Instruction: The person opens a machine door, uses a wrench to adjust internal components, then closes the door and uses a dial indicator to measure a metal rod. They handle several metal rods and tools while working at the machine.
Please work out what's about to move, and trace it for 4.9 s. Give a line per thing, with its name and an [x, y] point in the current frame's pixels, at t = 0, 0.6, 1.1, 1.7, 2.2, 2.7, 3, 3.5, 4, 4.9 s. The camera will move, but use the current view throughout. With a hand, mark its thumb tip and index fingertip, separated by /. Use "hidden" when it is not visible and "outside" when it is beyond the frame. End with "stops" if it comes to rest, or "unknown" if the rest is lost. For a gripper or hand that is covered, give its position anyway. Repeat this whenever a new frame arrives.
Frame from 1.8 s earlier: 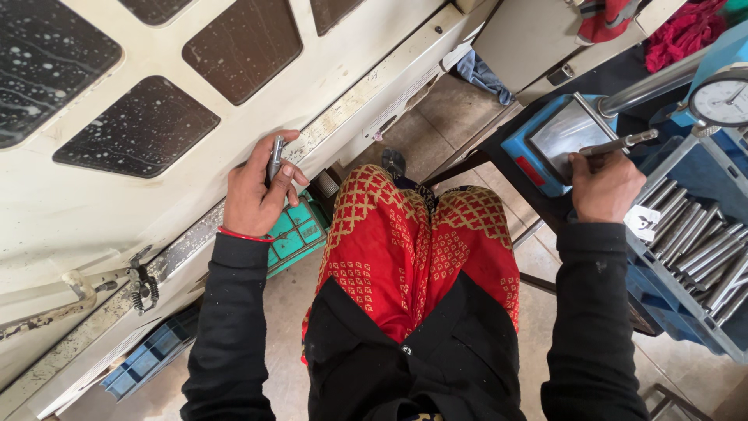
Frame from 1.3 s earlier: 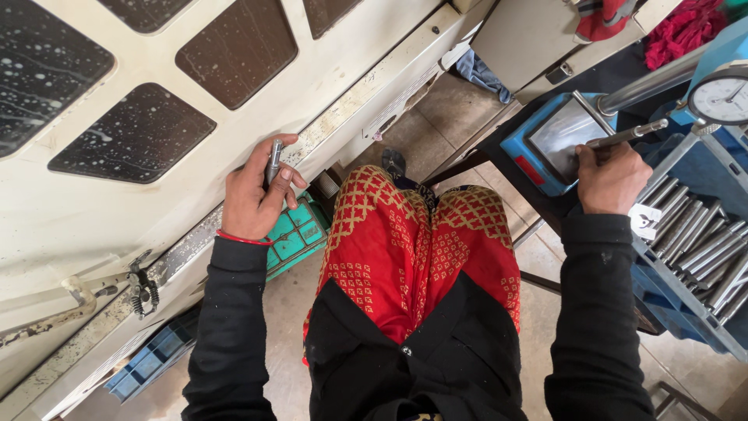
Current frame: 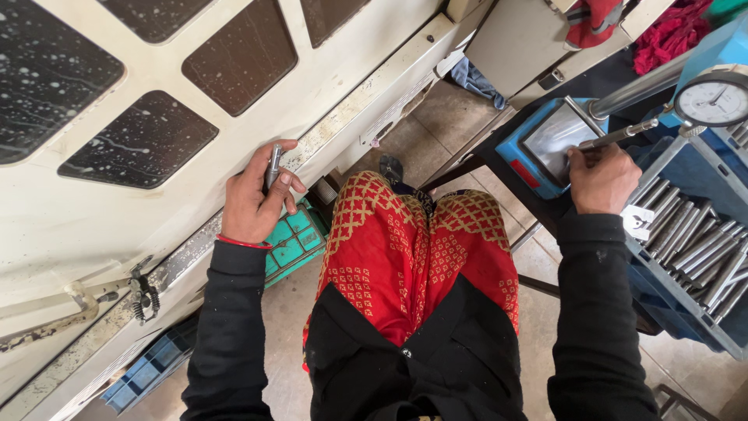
machined steel rod: [616, 136] [600, 148] [603, 152] [615, 142] [618, 138] [616, 138] [608, 152] [614, 147] [626, 136] [629, 135]
right hand: [572, 152]/[586, 154] [564, 162]/[571, 157] [562, 163]/[574, 163] [570, 154]/[582, 155] [572, 151]/[585, 153] [574, 153]/[583, 151] [566, 166]/[577, 171] [574, 168]/[580, 165] [581, 153]/[588, 156] [583, 153]/[591, 157]

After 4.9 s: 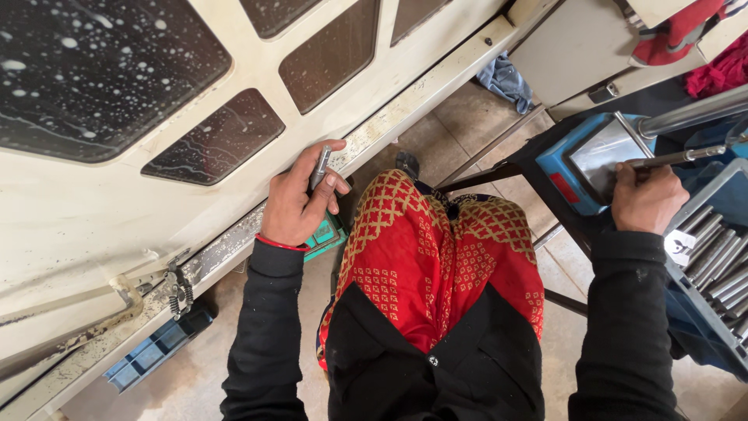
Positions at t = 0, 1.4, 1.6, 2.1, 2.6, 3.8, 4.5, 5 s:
machined steel rod: [319, 168] [399, 206] [441, 247] [530, 327] [653, 354] [507, 274] [485, 292] [477, 282]
machined steel rod: [676, 158] [469, 242] [452, 249] [554, 328] [679, 335] [556, 290] [508, 295] [510, 294]
square metal gauge plate: [679, 247] [679, 247] [679, 247] [679, 247] [673, 269] [471, 273] [475, 282] [456, 275]
left hand: [329, 175]/[339, 144] [409, 212]/[424, 203] [446, 239]/[463, 234] [533, 266]/[548, 274] [705, 290]/[700, 278] [492, 246]/[512, 262] [495, 265]/[501, 282] [465, 258]/[475, 272]
right hand: [624, 170]/[631, 175] [463, 261]/[459, 251] [453, 277]/[459, 260] [548, 322]/[552, 305] [680, 338]/[667, 333] [529, 294]/[521, 281] [482, 308]/[491, 297] [499, 301]/[499, 297]

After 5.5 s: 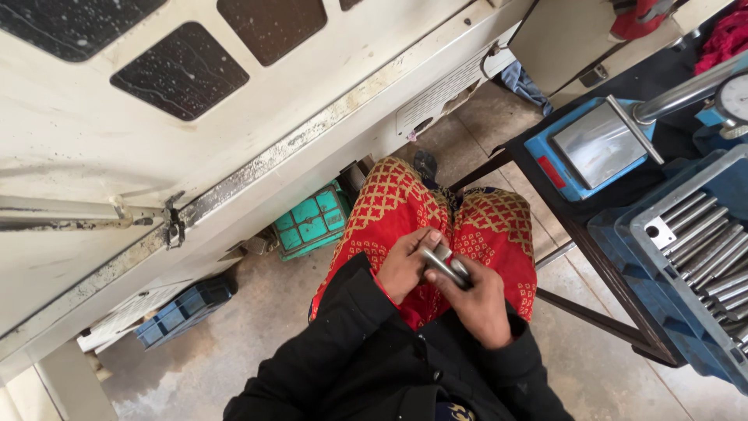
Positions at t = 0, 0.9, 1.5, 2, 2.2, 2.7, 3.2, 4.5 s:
machined steel rod: [444, 268] [447, 276] [432, 263] [437, 270] [469, 265] outside [694, 253] outside
machined steel rod: [462, 271] [461, 276] [458, 260] [459, 268] [482, 267] outside [719, 258] outside
square metal gauge plate: [439, 253] [441, 255] [423, 267] [434, 263] [405, 258] [390, 247] [380, 239] [353, 231]
left hand: [434, 233]/[444, 252] [432, 230]/[441, 252] [428, 238]/[436, 255] [434, 243]/[440, 257] [415, 234]/[425, 244] [403, 225]/[411, 237] [394, 218]/[402, 232] [367, 202]/[379, 212]
right hand: [434, 279]/[447, 276] [435, 278]/[447, 283] [442, 280]/[451, 253] [434, 287]/[443, 265] [451, 268]/[457, 271] outside [734, 241]/[716, 240] outside

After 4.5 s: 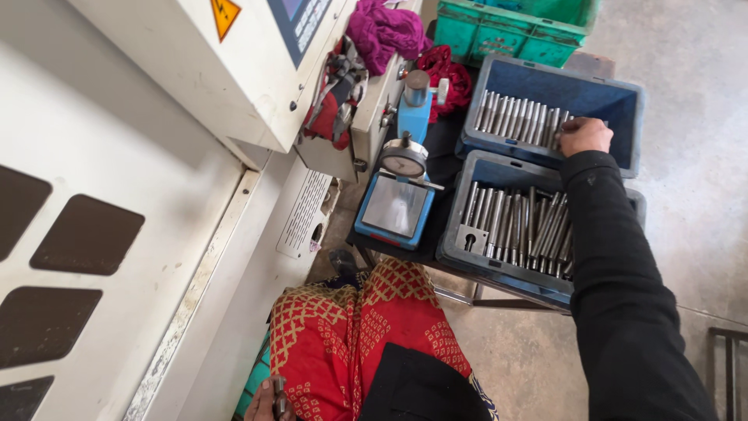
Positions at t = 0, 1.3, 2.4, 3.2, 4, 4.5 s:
machined steel rod: [563, 131] [591, 149] stops
machined steel rod: [572, 132] [600, 150] stops
square metal gauge plate: [279, 398] [358, 390] [517, 257] stops
steel rod with stepped tip: [589, 225] [589, 225] [589, 225] [592, 218] [612, 241] [593, 250]
left hand: [265, 369]/[283, 368] [347, 392]/[344, 359] outside outside/[127, 417] outside/[122, 417] outside/[132, 416]
right hand: [554, 131]/[563, 121] [369, 377]/[359, 354] [552, 241]/[557, 234] [573, 220]/[605, 208] [632, 209]/[627, 214] [625, 218]/[639, 215]

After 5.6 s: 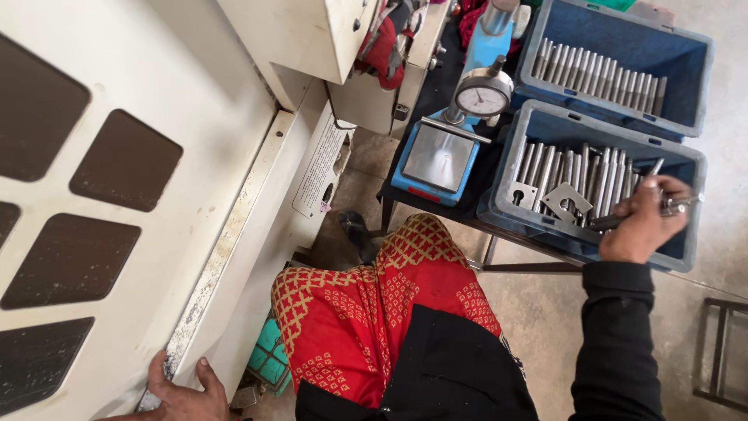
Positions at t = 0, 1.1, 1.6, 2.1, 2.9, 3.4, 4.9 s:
steel rod with stepped tip: [643, 212] [550, 151] [553, 141] [569, 133] [554, 134] [463, 162] [450, 152]
steel rod with flat end: [638, 220] [549, 158] [554, 150] [570, 141] [558, 143] [470, 165] hidden
left hand: [200, 364]/[155, 361] [201, 361]/[150, 356] [205, 356]/[162, 359] [206, 354]/[155, 348] [224, 347]/[170, 342] [279, 324]/[252, 293] [323, 381]/[317, 359]
right hand: [648, 183]/[654, 184] [564, 115]/[558, 129] [556, 122]/[556, 121] [587, 113]/[582, 116] [534, 121]/[536, 121] [460, 162]/[466, 161] [442, 171]/[448, 160]

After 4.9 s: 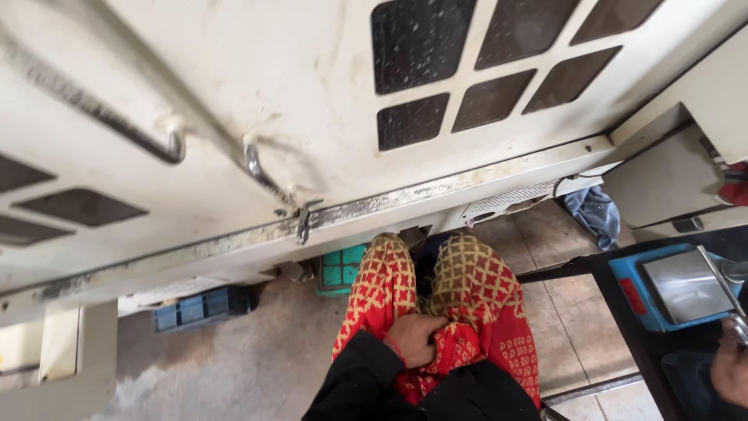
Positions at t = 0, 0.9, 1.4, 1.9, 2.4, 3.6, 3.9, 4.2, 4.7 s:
steel rod with stepped tip: [739, 330] [346, 358] [345, 291] [344, 181] [285, 209] [291, 187] [286, 214] [281, 200] [279, 190]
steel rod with flat end: hidden [326, 372] [281, 286] [72, 252] [107, 196] [154, 157] [128, 134] [139, 135] [195, 123]
left hand: [441, 340]/[448, 323] [302, 338]/[323, 328] [285, 279]/[313, 263] [78, 191]/[41, 100] [93, 152]/[83, 80] [154, 116]/[178, 75] [105, 87]/[141, 46] [106, 90]/[134, 46] [174, 86]/[178, 41]
right hand: [697, 331]/[712, 330] [365, 342]/[347, 324] [386, 294]/[378, 278] [335, 223]/[329, 218] [275, 219]/[268, 229] [271, 202]/[273, 197] [262, 214]/[259, 206] [283, 162]/[268, 142] [277, 144]/[274, 156]

